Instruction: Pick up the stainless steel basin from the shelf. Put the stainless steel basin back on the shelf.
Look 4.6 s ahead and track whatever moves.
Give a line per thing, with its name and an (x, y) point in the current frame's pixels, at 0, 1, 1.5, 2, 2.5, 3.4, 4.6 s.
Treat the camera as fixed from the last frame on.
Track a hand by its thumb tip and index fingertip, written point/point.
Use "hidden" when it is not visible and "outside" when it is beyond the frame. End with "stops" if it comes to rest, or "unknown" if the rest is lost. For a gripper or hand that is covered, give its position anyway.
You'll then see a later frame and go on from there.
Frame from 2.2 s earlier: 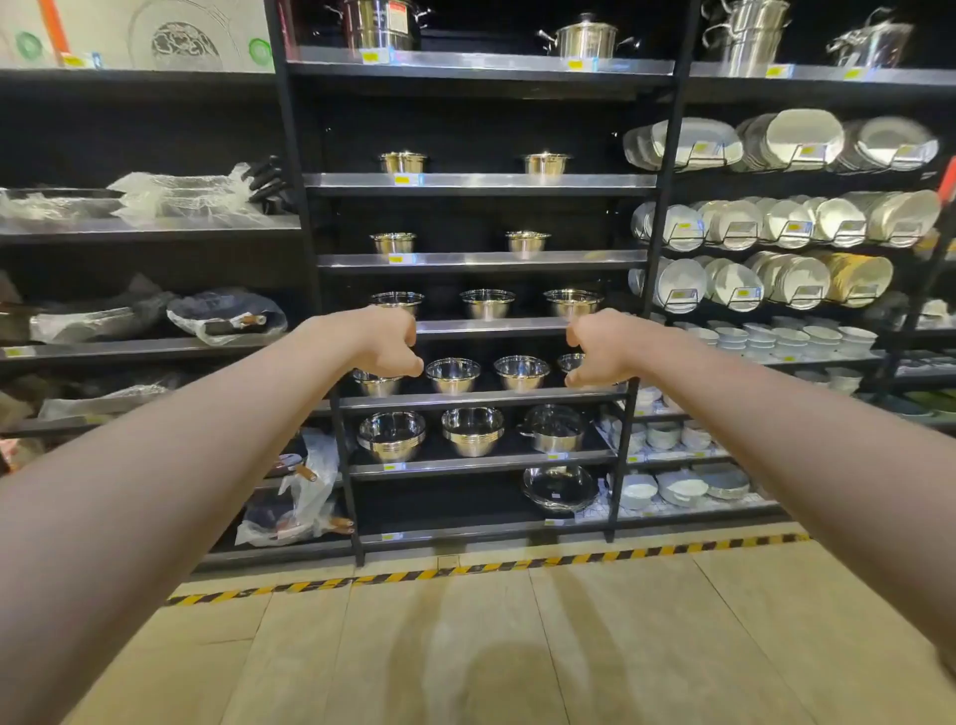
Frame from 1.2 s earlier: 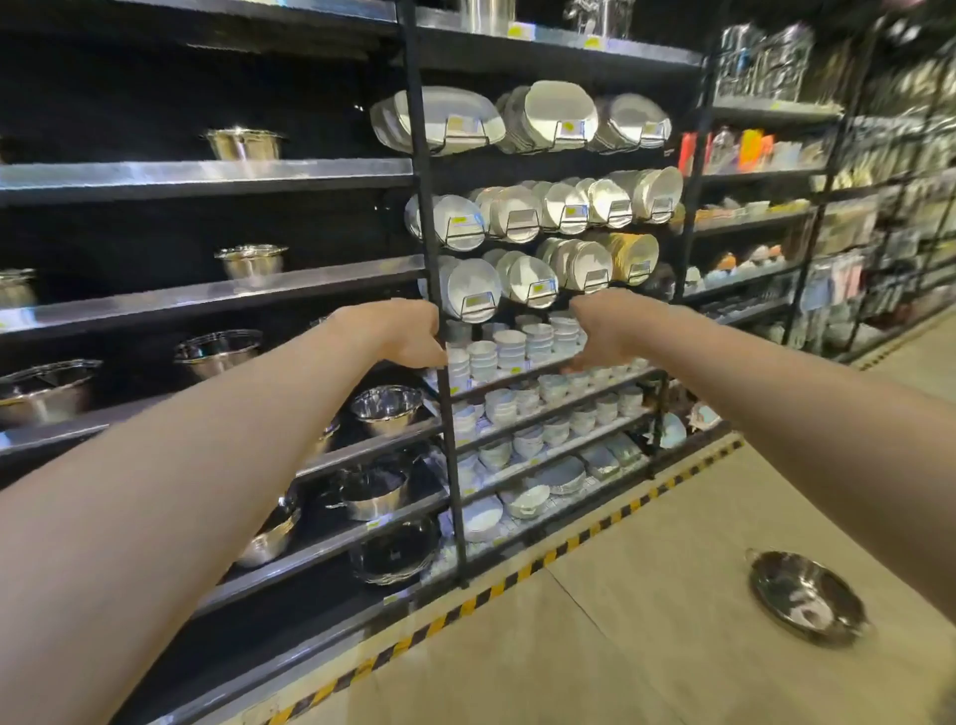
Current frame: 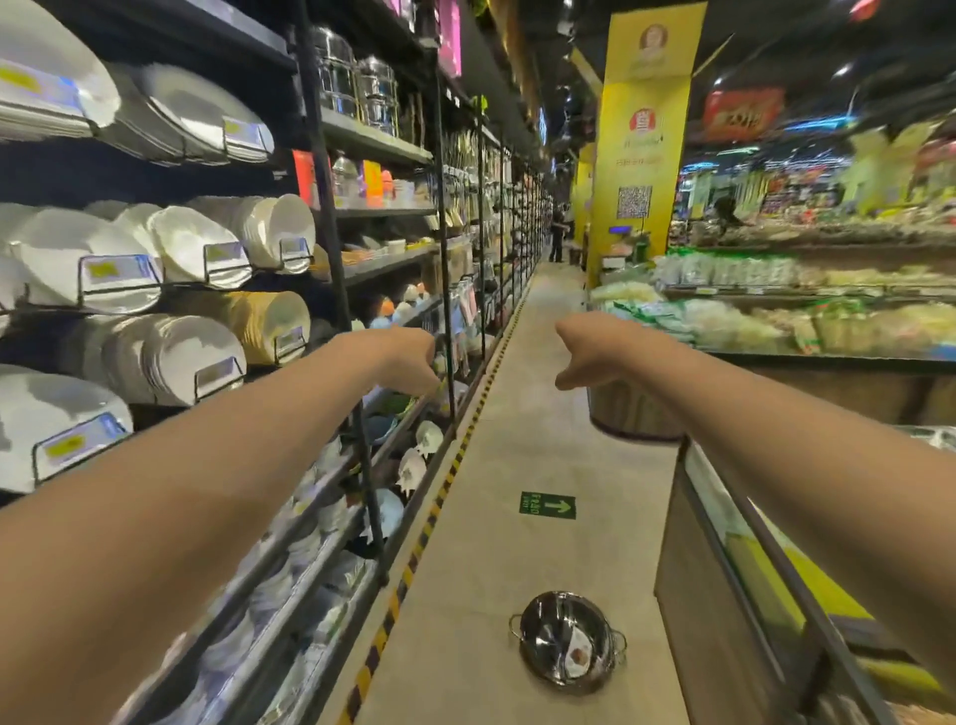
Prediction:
divided stainless steel basin: (568, 641) (568, 641) (568, 641) (559, 640) (563, 641) (560, 471) (508, 314)
left hand: (433, 384)/(425, 368) (531, 369)/(523, 365) (529, 516)/(522, 509) (527, 615)/(513, 608) (532, 631)/(519, 613) (527, 456)/(513, 448) (471, 303)/(451, 307)
right hand: (556, 382)/(569, 354) (588, 380)/(599, 367) (585, 535)/(597, 524) (590, 638)/(607, 626) (588, 644)/(607, 624) (588, 468)/(610, 460) (536, 300)/(545, 301)

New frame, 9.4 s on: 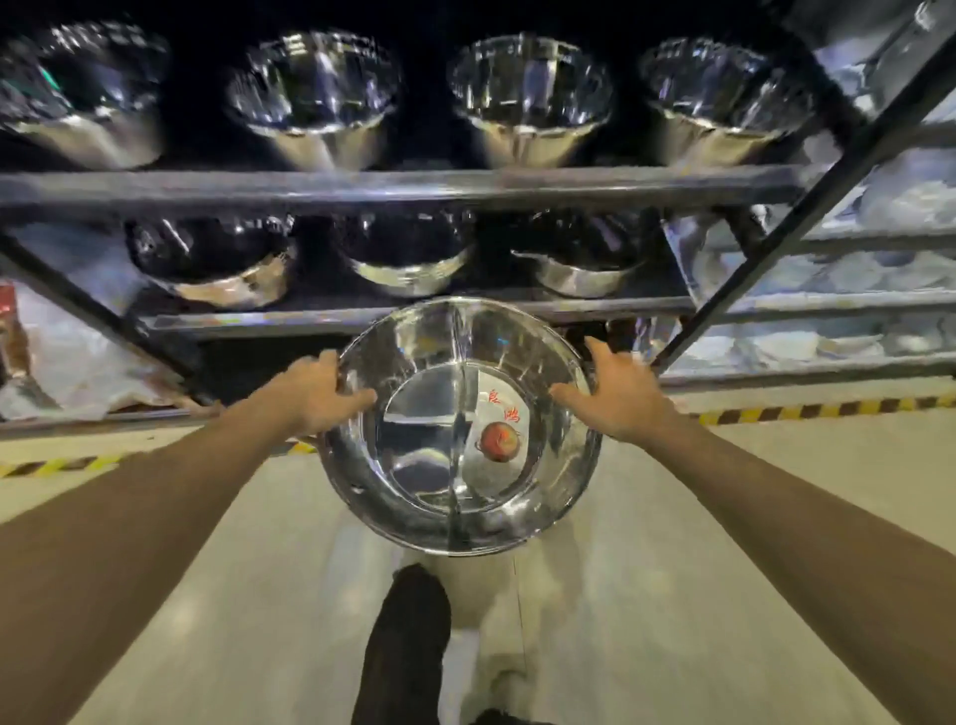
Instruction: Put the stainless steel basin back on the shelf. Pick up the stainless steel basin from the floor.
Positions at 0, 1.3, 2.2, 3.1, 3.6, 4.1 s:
divided stainless steel basin: (459, 426) (439, 381) (434, 383) (432, 354) (448, 346) (448, 346)
left hand: (377, 393)/(340, 372) (402, 363)/(388, 356) (413, 399)/(385, 378) (419, 379)/(398, 369) (425, 366)/(405, 349) outside
right hand: (549, 383)/(592, 340) (481, 361)/(505, 342) (452, 401)/(484, 380) (465, 380)/(493, 349) (502, 373)/(524, 351) (696, 15)/outside

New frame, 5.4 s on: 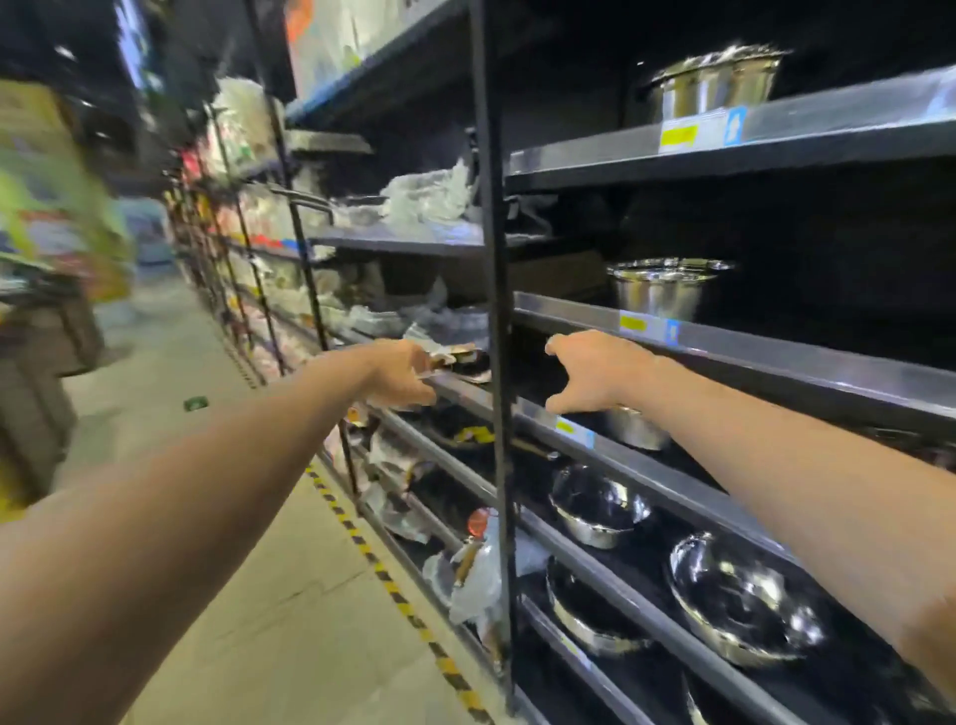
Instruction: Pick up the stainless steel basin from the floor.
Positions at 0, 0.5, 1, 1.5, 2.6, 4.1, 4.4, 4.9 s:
divided stainless steel basin: hidden outside outside outside outside outside outside (115, 446)
left hand: (437, 399)/(421, 380) outside unknown
right hand: (547, 406)/(558, 364) (1, 552)/(25, 461) outside outside outside outside (38, 588)/(91, 574) (182, 415)/(228, 416)

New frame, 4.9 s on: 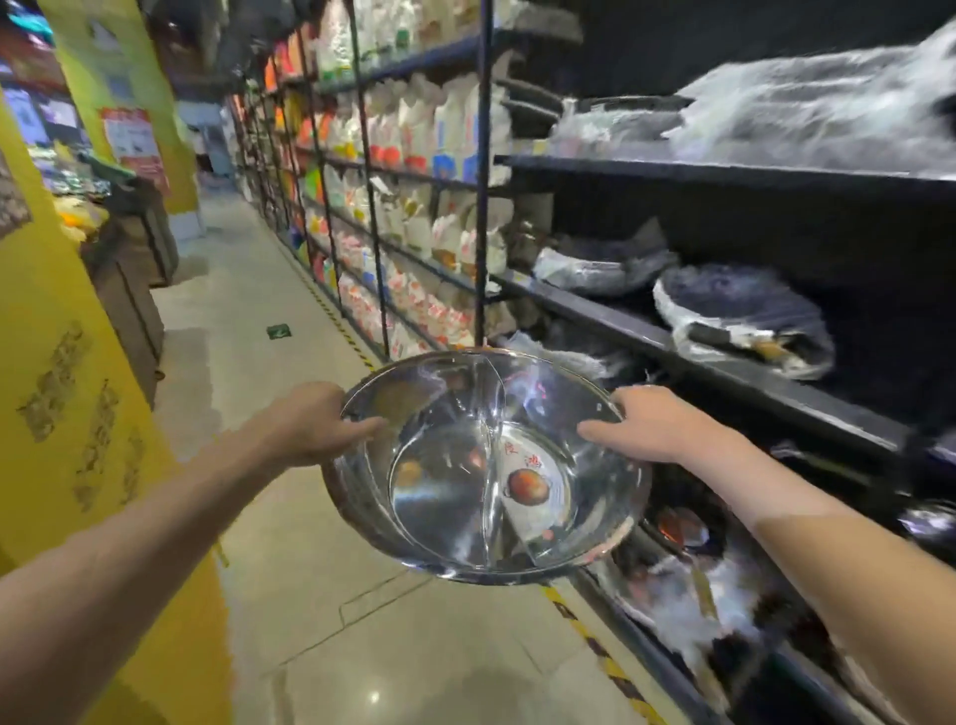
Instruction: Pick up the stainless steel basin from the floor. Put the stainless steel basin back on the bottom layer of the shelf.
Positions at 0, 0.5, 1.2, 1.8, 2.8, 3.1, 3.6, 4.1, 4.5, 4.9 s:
divided stainless steel basin: (485, 465) (797, 616) outside outside outside outside outside outside outside outside
left hand: (393, 421)/(338, 440) (695, 488)/(623, 459) outside outside/(894, 668) outside outside outside outside/(770, 719) outside outside
right hand: (575, 426)/(619, 429) outside unknown

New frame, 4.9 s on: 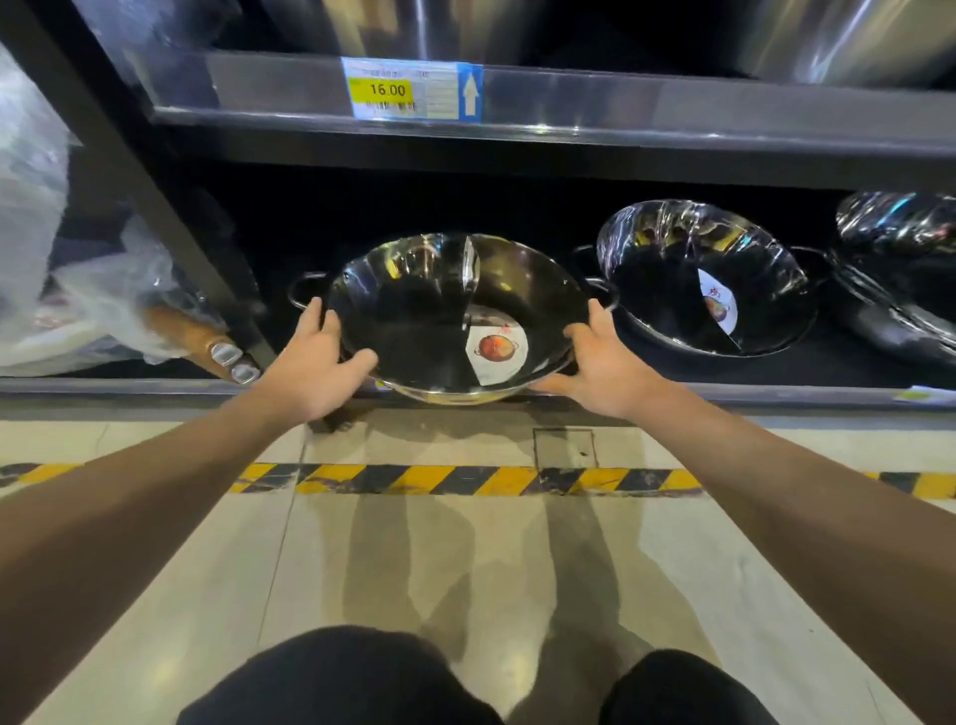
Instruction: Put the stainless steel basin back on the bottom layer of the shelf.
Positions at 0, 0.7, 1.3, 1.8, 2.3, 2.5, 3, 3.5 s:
divided stainless steel basin: (456, 317) (434, 271) (427, 268) (435, 274) stops
left hand: (374, 350)/(345, 306) (383, 337)/(361, 316) (386, 348)/(353, 326) (410, 343)/(367, 321) (557, 353)/(533, 321) (554, 353)/(531, 322) (502, 371)/(483, 336) (515, 356)/(493, 325)
right hand: (526, 379)/(551, 335) (522, 363)/(538, 292) (485, 336)/(526, 322) (610, 340)/(646, 311) (729, 357)/(771, 359) (736, 349)/(779, 352) (705, 364)/(753, 352) (709, 355)/(756, 341)

